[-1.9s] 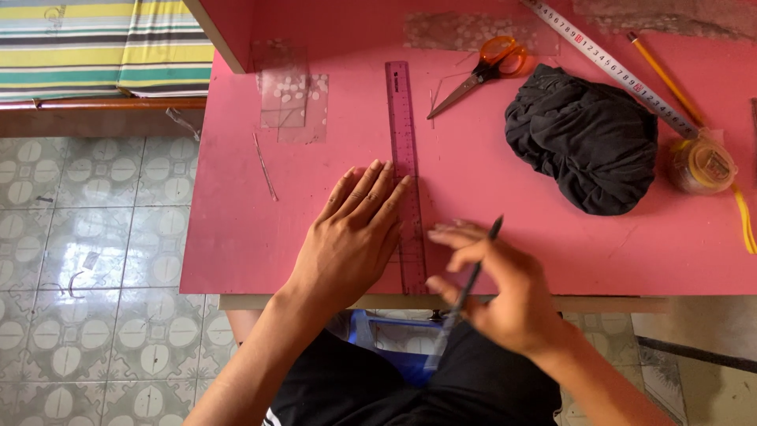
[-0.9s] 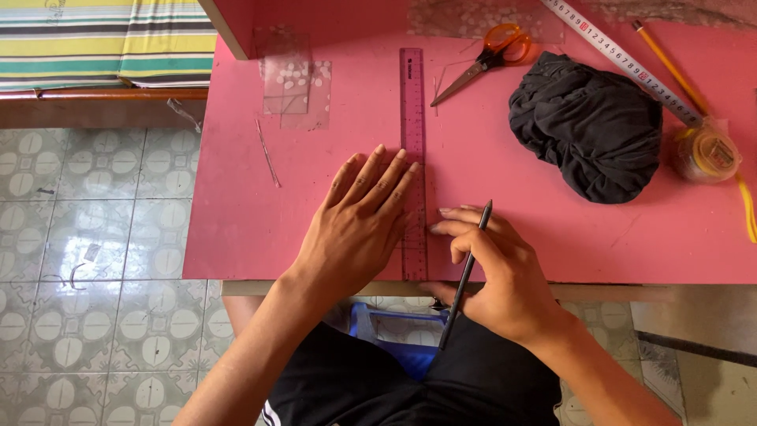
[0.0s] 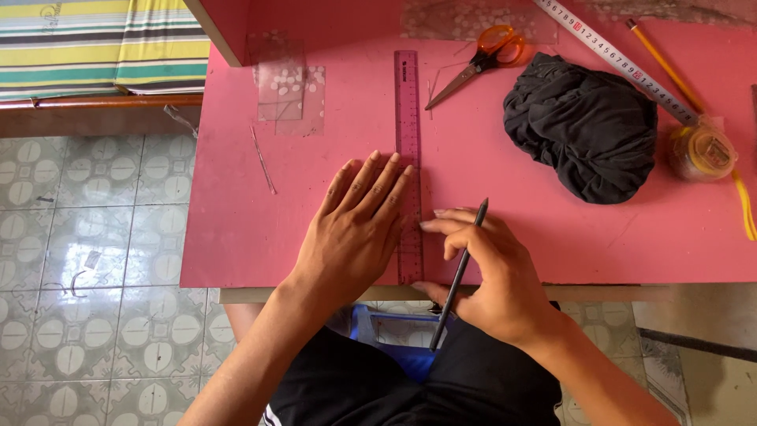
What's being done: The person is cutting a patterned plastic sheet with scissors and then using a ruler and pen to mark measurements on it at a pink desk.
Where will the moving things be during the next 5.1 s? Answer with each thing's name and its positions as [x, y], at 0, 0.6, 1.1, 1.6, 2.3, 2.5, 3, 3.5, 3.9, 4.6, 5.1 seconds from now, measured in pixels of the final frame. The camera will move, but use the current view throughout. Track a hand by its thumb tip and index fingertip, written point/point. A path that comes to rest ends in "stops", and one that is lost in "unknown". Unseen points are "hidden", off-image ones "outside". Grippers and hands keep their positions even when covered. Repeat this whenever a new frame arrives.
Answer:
black pen: [459, 273] [459, 289] [456, 288] [456, 289] [457, 288] [456, 289] [456, 289] [455, 288] [456, 284] [456, 284] [497, 268]
left hand: [405, 216]/[411, 168] [381, 217]/[395, 171] [391, 215]/[397, 175] [390, 217]/[398, 171] [391, 218]/[405, 170] [391, 218]/[405, 171] [389, 217]/[401, 169] [390, 217]/[401, 168] [392, 213]/[401, 169] [407, 218]/[400, 168] [408, 220]/[401, 170]
right hand: [413, 287]/[449, 260] [416, 283]/[456, 270] [416, 282]/[455, 271] [415, 281]/[453, 271] [417, 282]/[451, 270] [414, 283]/[453, 272] [416, 282]/[453, 272] [416, 282]/[454, 274] [416, 287]/[450, 271] [415, 286]/[453, 271] [459, 245]/[463, 228]

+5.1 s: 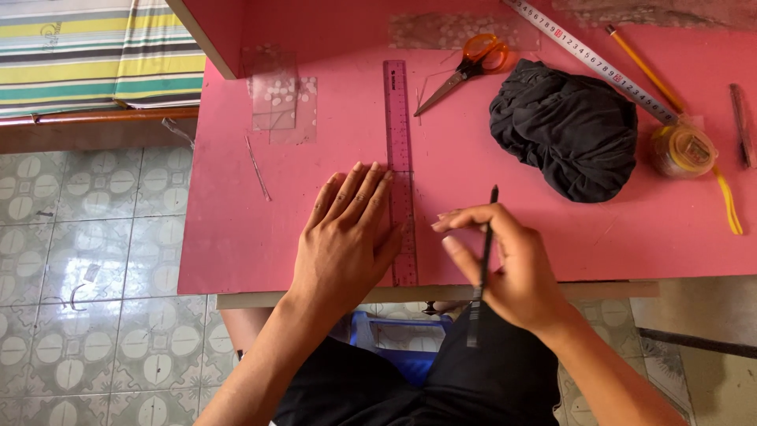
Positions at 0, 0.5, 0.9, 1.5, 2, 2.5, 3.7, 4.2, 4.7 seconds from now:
black pen: [484, 265] [443, 261] [441, 259] [438, 261] [438, 261] [508, 240] [434, 277] [509, 199] [482, 147]
right hand: [447, 244]/[451, 228] [411, 273]/[423, 237] [410, 271]/[424, 238] [409, 274]/[422, 237] [409, 274]/[421, 237] [477, 202]/[463, 209] [406, 283]/[417, 260] [450, 171]/[421, 170] [423, 164]/[414, 166]

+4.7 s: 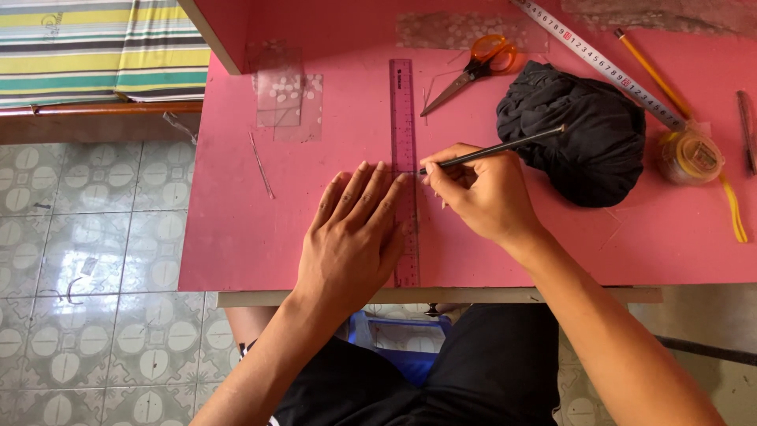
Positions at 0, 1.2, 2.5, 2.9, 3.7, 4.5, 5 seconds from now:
pink transparent ruler: [403, 173] [404, 174] [377, 156] [368, 131] [332, 151] stops
black pen: [493, 149] [500, 247] [491, 185] [514, 151] stops
translucent leaf-patterned plastic sheet: hidden hidden [387, 207] [378, 198] [377, 5] outside outside
orange-handled scissors: [471, 72] [471, 72] [471, 72] [471, 72] [480, 65] [548, 28] [489, 3]
left hand: [401, 219]/[405, 174] [405, 220]/[404, 176] [362, 206]/[375, 173] [371, 202]/[355, 164] [387, 6]/[387, 29] outside outside
right hand: [430, 165]/[421, 166] [430, 252]/[422, 250] [492, 144]/[468, 138] [403, 198]/[383, 145] [504, 49]/[494, 32] [535, 28]/[533, 6] [461, 26]/[458, 36]

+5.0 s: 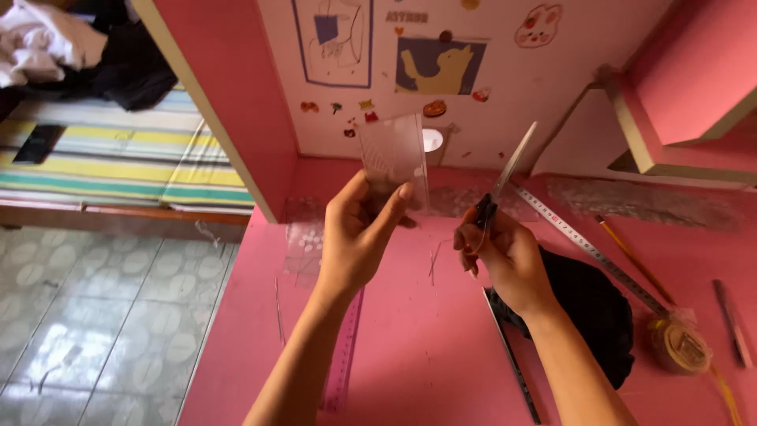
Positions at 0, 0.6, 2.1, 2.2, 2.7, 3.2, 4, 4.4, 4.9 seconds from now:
translucent leaf-patterned plastic sheet: [394, 166] [400, 167] [403, 189] [403, 190] [401, 190] [401, 188] [396, 187] stops
orange-handled scissors: [487, 207] [450, 259] [451, 270] [450, 269] [449, 268] [447, 268] [443, 267] stops
left hand: [412, 189]/[408, 191] [432, 209]/[416, 196] [432, 230]/[422, 227] [432, 230]/[421, 229] [428, 230]/[420, 229] [428, 228]/[421, 225] [421, 226]/[415, 222] stops
right hand: [465, 226]/[462, 232] [436, 299]/[420, 243] [448, 314]/[425, 285] [448, 311]/[426, 290] [446, 310]/[427, 295] [443, 307]/[427, 301] [433, 301]/[431, 306] [430, 299]/[435, 306] [426, 296]/[433, 307]

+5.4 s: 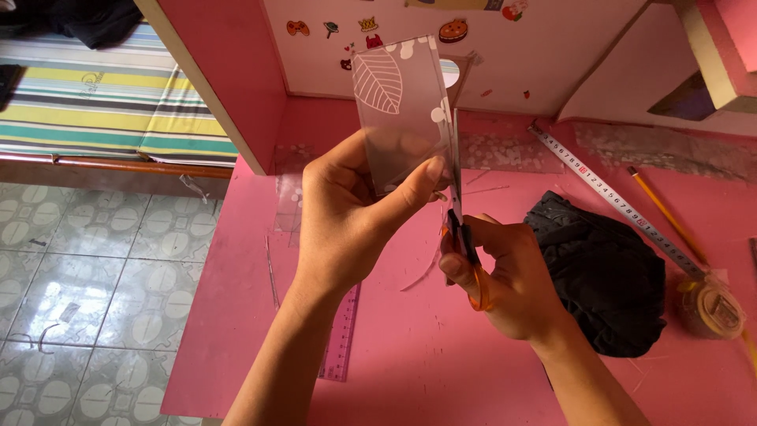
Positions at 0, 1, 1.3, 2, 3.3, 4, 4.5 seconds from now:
translucent leaf-patterned plastic sheet: [403, 117] [402, 115] [401, 114] [399, 113] [420, 137] stops
left hand: [440, 169]/[433, 159] [439, 168]/[430, 163] [438, 164]/[428, 163] [439, 165]/[430, 167] [447, 173]/[442, 189] stops

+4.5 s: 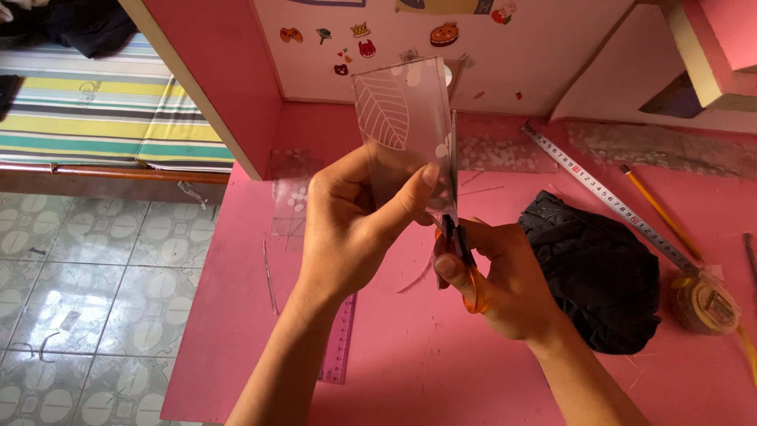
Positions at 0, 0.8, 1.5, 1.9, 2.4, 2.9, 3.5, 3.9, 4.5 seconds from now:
translucent leaf-patterned plastic sheet: [406, 138] [404, 138] [401, 139] [394, 145] [404, 165] stops
left hand: [433, 175]/[429, 191] [432, 172]/[424, 192] [431, 171]/[426, 191] [419, 165]/[387, 205] [427, 171]/[408, 197] [432, 174]/[419, 194] [432, 172]/[416, 197] [430, 170]/[414, 200] [427, 169]/[407, 201]

